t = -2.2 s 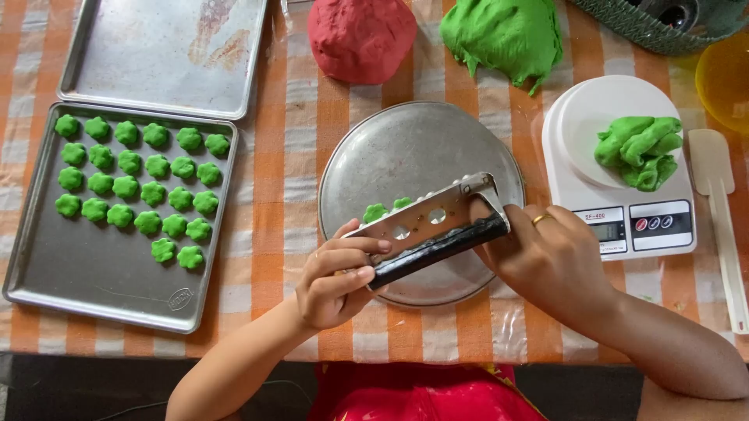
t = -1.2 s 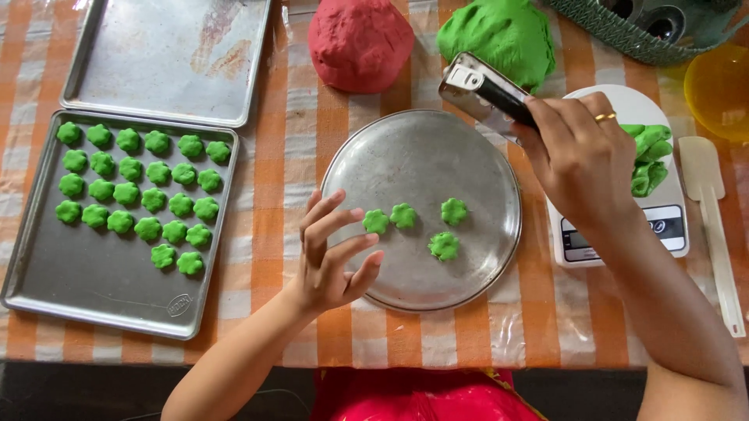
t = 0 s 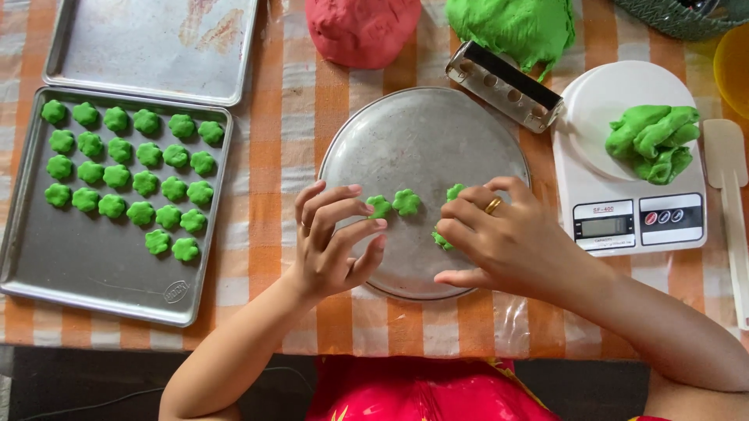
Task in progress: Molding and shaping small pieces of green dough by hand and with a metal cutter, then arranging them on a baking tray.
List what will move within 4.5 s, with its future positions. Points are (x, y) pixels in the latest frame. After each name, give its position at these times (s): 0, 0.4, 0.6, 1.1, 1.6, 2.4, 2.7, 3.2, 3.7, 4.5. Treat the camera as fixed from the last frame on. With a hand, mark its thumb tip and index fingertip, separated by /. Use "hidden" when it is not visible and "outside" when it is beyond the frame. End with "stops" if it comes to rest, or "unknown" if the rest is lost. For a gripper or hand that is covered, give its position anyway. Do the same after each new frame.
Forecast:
green dough flower: (441, 239) (439, 237) (442, 227) (444, 228) (427, 235) (426, 234) (425, 230) (432, 225) stops
left hand: (379, 234)/(380, 224) (383, 233)/(383, 225) (385, 233)/(384, 227) (389, 235)/(391, 228) (418, 247)/(411, 241) (415, 231)/(408, 248) (418, 230)/(409, 245) (419, 229)/(414, 247) (417, 227)/(419, 241) (424, 233)/(416, 240)
right hand: (435, 279)/(453, 230) (443, 243)/(451, 225) (450, 232)/(458, 232) (455, 230)/(458, 226) (443, 256)/(444, 249) (438, 250)/(442, 244) (438, 242)/(441, 237) (444, 238)/(452, 242) (449, 237)/(454, 247) (454, 230)/(453, 238)

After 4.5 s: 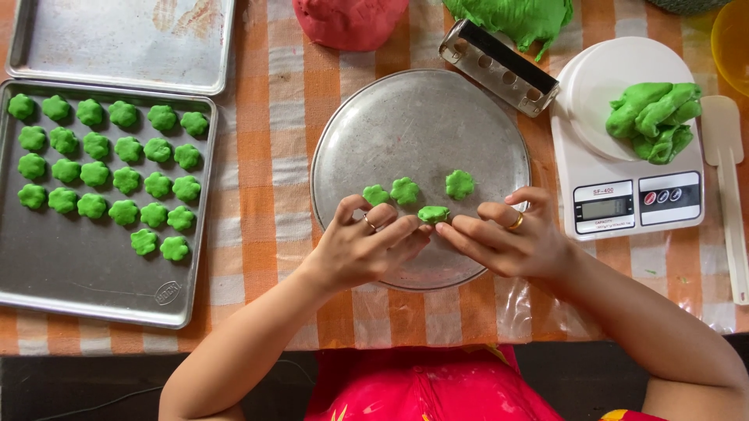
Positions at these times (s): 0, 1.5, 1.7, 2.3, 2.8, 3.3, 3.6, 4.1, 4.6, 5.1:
left hand: (424, 224)/(416, 232) (421, 236)/(408, 234) (419, 235)/(405, 235) (419, 240)/(407, 238) (421, 242)/(409, 240) (419, 241)/(406, 240) (416, 243)/(404, 242) (414, 235)/(407, 231) (417, 234)/(409, 224) (423, 239)/(412, 216)
right hand: (455, 220)/(453, 229) (464, 227)/(470, 230) (467, 225)/(469, 237) (464, 222)/(465, 230) (460, 231)/(462, 233) (461, 242)/(454, 238) (468, 244)/(456, 238) (462, 245)/(454, 239) (462, 246)/(452, 239) (462, 245)/(459, 240)

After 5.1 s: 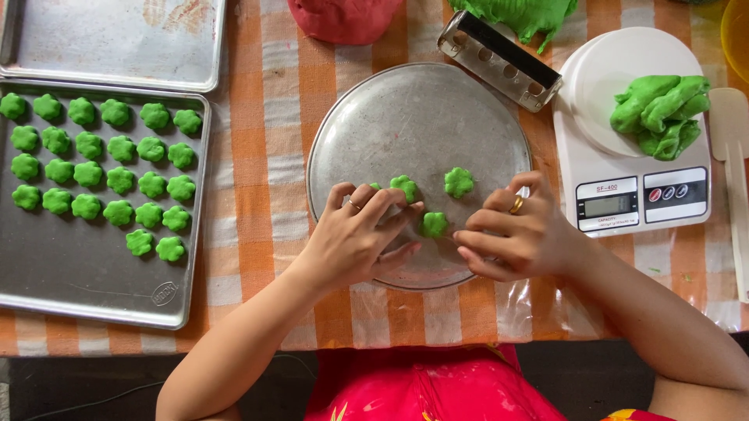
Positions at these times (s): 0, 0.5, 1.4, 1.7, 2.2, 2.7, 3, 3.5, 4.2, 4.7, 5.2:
green dough flower: (434, 223) (433, 226) (440, 243) (425, 231) (154, 211) (108, 245) stops
green dough flower: (374, 186) (374, 186) (374, 186) (374, 186) (374, 186) (374, 186) (374, 186) (374, 186) (376, 192) (372, 208) (91, 228)
left hand: (421, 238)/(410, 215) (427, 239)/(424, 208) (426, 246)/(437, 221) (407, 233)/(419, 207) (141, 222)/(150, 200) (92, 240)/(105, 234) (73, 235)/(106, 234) (136, 188)/(104, 154) (371, 203)/(377, 180) (370, 210)/(376, 195) (93, 237)/(88, 213)
right hand: (461, 245)/(458, 239) (444, 229)/(451, 205) (446, 249)/(451, 228) (454, 259)/(457, 226) (447, 263)/(453, 255) (457, 255)/(461, 247) (460, 254)/(462, 247) (459, 256)/(455, 253) (467, 251)/(454, 254) (455, 229)/(445, 211) (376, 213)/(395, 186)

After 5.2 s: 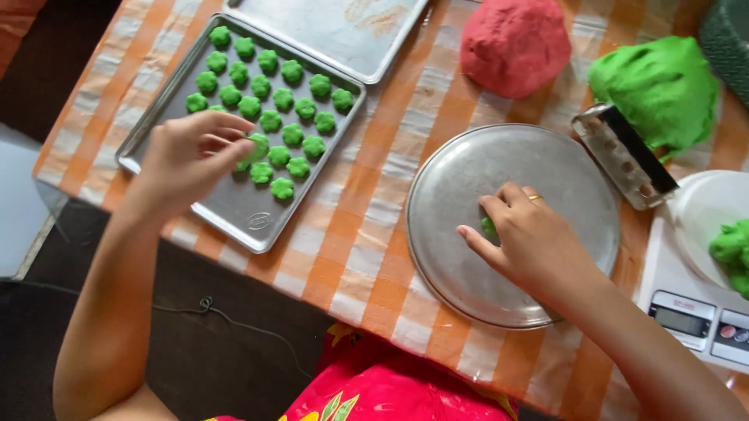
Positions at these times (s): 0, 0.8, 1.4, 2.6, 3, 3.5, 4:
green dough flower: (256, 145) (219, 148) stops
green dough flower: (489, 227) (500, 230) (497, 254) (214, 129) (195, 138) stops
left hand: (250, 152)/(254, 134) (216, 136)/(219, 136) (303, 165)/(305, 147) (212, 139)/(207, 120) (195, 134)/(190, 126) (191, 118)/(181, 112) (208, 115)/(199, 93)
right hand: (463, 234)/(487, 220) (492, 242)/(495, 222) (492, 266)/(500, 258) (466, 270)/(472, 257) (466, 262)/(471, 252) stops

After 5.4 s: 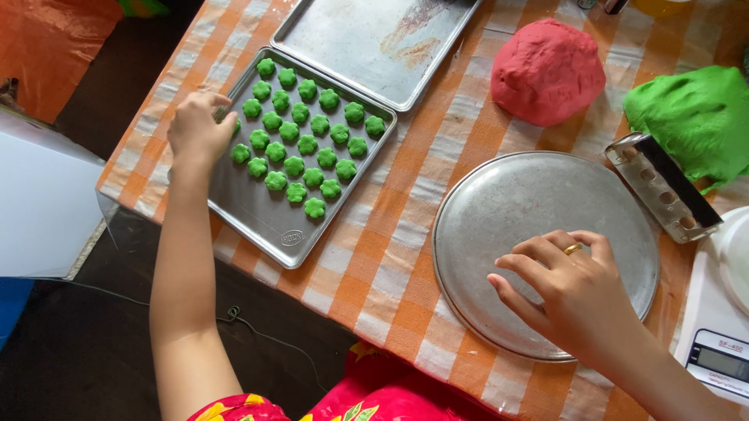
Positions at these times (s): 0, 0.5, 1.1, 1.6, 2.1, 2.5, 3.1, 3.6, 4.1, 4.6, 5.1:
left hand: (236, 116)/(230, 106) (263, 110)/(249, 91) (263, 112)/(250, 94) (260, 110)/(246, 92) (243, 104)/(235, 99) (242, 99)/(239, 99) (273, 94)/(260, 80) (251, 84)/(245, 73) (234, 78)/(232, 68) (242, 149)/(235, 146) (244, 157)/(236, 151)

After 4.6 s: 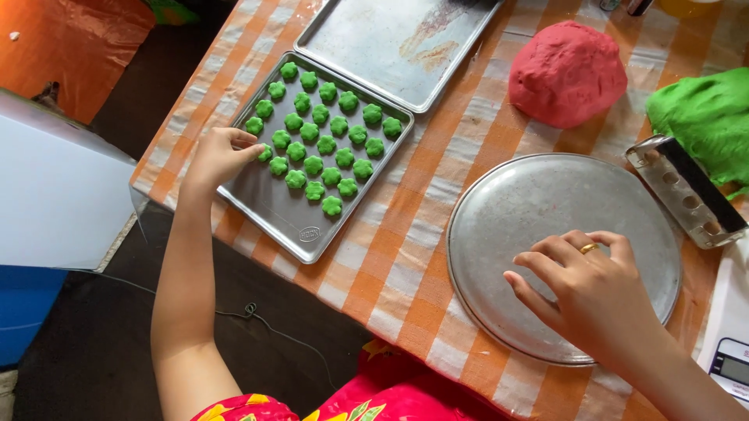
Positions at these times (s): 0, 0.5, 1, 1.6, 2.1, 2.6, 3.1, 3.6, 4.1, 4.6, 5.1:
green dough flower: (264, 152) (261, 154) (240, 141) (243, 142) (243, 142) (243, 142) (243, 142) (243, 142) (243, 142) hidden hidden
left hand: (265, 148)/(258, 145) (266, 155)/(259, 149) (243, 139)/(235, 136) (271, 134)/(263, 119) (285, 150)/(276, 113) (271, 134)/(268, 118) (274, 137)/(273, 128) (301, 121)/(286, 103) (285, 113)/(277, 99) (292, 96)/(285, 93) (305, 102)/(296, 89)

